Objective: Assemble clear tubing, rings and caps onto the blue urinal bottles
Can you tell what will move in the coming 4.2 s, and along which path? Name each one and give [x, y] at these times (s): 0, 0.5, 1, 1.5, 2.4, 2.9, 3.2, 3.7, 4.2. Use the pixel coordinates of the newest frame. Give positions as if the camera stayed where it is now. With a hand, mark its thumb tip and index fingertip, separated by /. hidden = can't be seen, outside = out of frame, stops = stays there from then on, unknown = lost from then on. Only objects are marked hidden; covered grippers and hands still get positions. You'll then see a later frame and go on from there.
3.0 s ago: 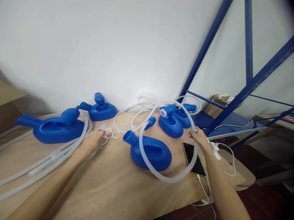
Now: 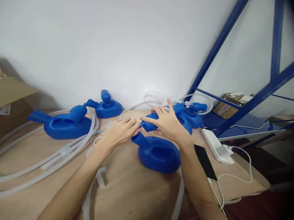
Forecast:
blue funnel attachment: [151, 122] [156, 119] [151, 121] [153, 119] [164, 117] [143, 119] [141, 120] [132, 114] [100, 100]
clear tubing: [180, 196] [103, 173] [103, 154] [110, 168] [184, 194] [183, 199] [183, 199] [183, 199] [84, 154]
left hand: [141, 127]/[135, 126] [141, 127]/[138, 129] [146, 128]/[144, 125] [156, 129]/[137, 138] [149, 127]/[143, 123] [142, 126]/[138, 110] [143, 128]/[138, 112] [134, 120]/[128, 105] [90, 97]/[97, 100]
right hand: [151, 127]/[142, 118] [158, 122]/[147, 117] [147, 127]/[142, 120] [151, 121]/[141, 121] [159, 122]/[155, 107] [156, 108]/[155, 98] [153, 106]/[149, 106] [151, 97]/[141, 104] [115, 100]/[118, 88]

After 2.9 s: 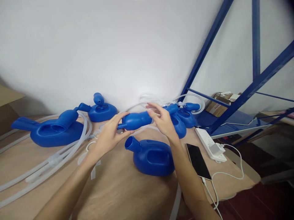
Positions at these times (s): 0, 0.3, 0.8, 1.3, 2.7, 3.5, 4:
blue funnel attachment: [136, 121] [134, 122] [123, 117] [89, 104] hidden [96, 119] [96, 122]
clear tubing: [177, 202] [177, 202] [177, 202] [72, 162] hidden [74, 175] [72, 175]
left hand: [134, 129]/[130, 113] [135, 130]/[130, 114] [124, 123]/[119, 108] [79, 101]/[88, 104] unknown
right hand: [147, 110]/[147, 100] [145, 108]/[141, 108] [141, 100]/[133, 106] [105, 104]/[109, 90] [100, 127]/[101, 123] [102, 112]/[110, 116] [107, 126]/[109, 127]

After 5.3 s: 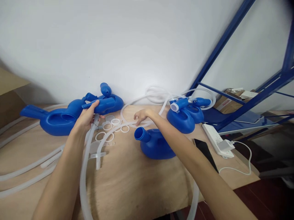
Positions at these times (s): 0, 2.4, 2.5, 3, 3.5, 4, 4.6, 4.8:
blue urinal bottle: [157, 145] [157, 145] [157, 145] [157, 145] [157, 145] [167, 162] [168, 137] [150, 109]
blue funnel attachment: [102, 106] hidden [55, 80] [115, 124] [145, 108] [182, 135] [179, 114] [161, 88]
clear tubing: [85, 168] [57, 186] stops
right hand: [136, 125]/[135, 120] [102, 176]/[102, 161] [98, 170]/[99, 154] [105, 159]/[105, 145] [172, 142]/[172, 128] [170, 159]/[173, 147] [174, 128]/[180, 123] [156, 102]/[158, 99]

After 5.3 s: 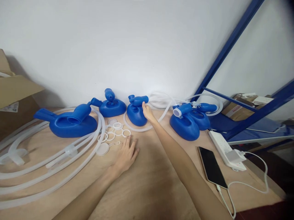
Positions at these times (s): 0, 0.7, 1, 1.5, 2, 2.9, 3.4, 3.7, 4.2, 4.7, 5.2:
blue urinal bottle: [185, 127] [176, 143] [165, 160] [168, 159] stops
blue funnel attachment: [184, 109] [177, 118] [164, 129] [165, 130] [163, 128] [162, 127] [162, 126] [162, 127] [159, 127] [157, 128] [157, 131]
translucent white cap: [177, 112] [168, 120] [153, 130] [157, 134] [150, 137] [156, 140] [154, 139] [154, 139] [114, 124] [115, 123] hidden
white plastic ring: hidden [169, 121] [155, 131] [154, 131] [154, 130] [154, 130] [154, 130] [154, 130] [154, 130] [149, 130] [130, 130]
left hand: [137, 149]/[137, 140] [138, 148]/[137, 138] [137, 144]/[137, 143] [163, 141]/[162, 124] [157, 139]/[150, 134] [154, 141]/[157, 141] [160, 136]/[160, 136] [159, 138]/[159, 139] [118, 124]/[115, 126] [153, 134]/[149, 134] [133, 136]/[126, 137]
right hand: [140, 103]/[140, 107] [177, 134]/[184, 123] [163, 148]/[164, 140] [160, 134]/[161, 121] [158, 132]/[160, 120] [160, 133]/[162, 122] [160, 133]/[161, 121] [159, 134]/[161, 122] [157, 133]/[159, 122] [154, 137]/[156, 121] [157, 140]/[153, 123]

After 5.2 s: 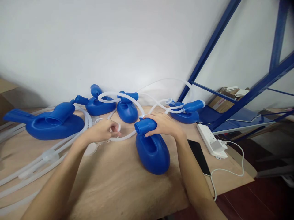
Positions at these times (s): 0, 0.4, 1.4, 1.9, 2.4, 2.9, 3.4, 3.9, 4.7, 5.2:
blue urinal bottle: [153, 153] [153, 153] [153, 153] [169, 155] [174, 160] stops
blue funnel attachment: [146, 126] [148, 126] [150, 125] [161, 132] [172, 138] [174, 140] [172, 140] [175, 142] [177, 144] [181, 148]
clear tubing: [126, 96] [126, 96] [126, 96] [127, 102] [133, 101] [125, 101] [121, 113] [139, 131] [152, 91] [149, 91]
white plastic ring: [117, 128] [105, 124] hidden hidden hidden hidden hidden hidden hidden hidden
left hand: [120, 133]/[114, 135] [111, 123]/[105, 125] [150, 133]/[146, 123] [155, 129]/[153, 133] [160, 129]/[160, 128] [164, 125]/[160, 122] [154, 125]/[148, 123] [147, 116]/[142, 120] [159, 127]/[147, 134] [142, 126]/[130, 131]
right hand: [145, 136]/[141, 119] [162, 119]/[158, 116] [163, 112]/[157, 113] [169, 118]/[166, 111] [174, 130]/[169, 124] [176, 132]/[169, 125] [175, 132]/[168, 124] [175, 133]/[167, 125] [176, 135]/[166, 127] [181, 139]/[168, 131]

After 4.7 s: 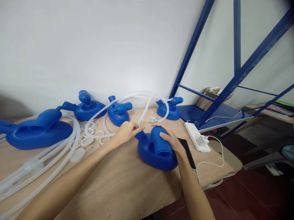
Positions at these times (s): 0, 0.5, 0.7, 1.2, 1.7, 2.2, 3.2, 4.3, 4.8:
blue funnel attachment: [161, 141] [164, 144] [164, 145] [161, 151] [166, 142] [177, 145] [197, 160] hidden [152, 110]
clear tubing: [136, 94] [133, 94] [130, 94] [131, 95] [141, 94] [145, 97] [138, 87] [135, 133] [116, 157]
left hand: [145, 127]/[134, 134] [129, 127]/[117, 132] [101, 119]/[95, 127] [141, 132]/[143, 128] [148, 132]/[151, 131] [157, 144]/[152, 138] [162, 123]/[153, 131] [108, 92]/[106, 105] [94, 124]/[89, 122]
right hand: [158, 132]/[151, 127] [162, 136]/[153, 130] [161, 137]/[151, 127] [157, 141]/[155, 133] [204, 138]/[173, 124] [173, 156]/[175, 132] [169, 162]/[200, 135] unknown

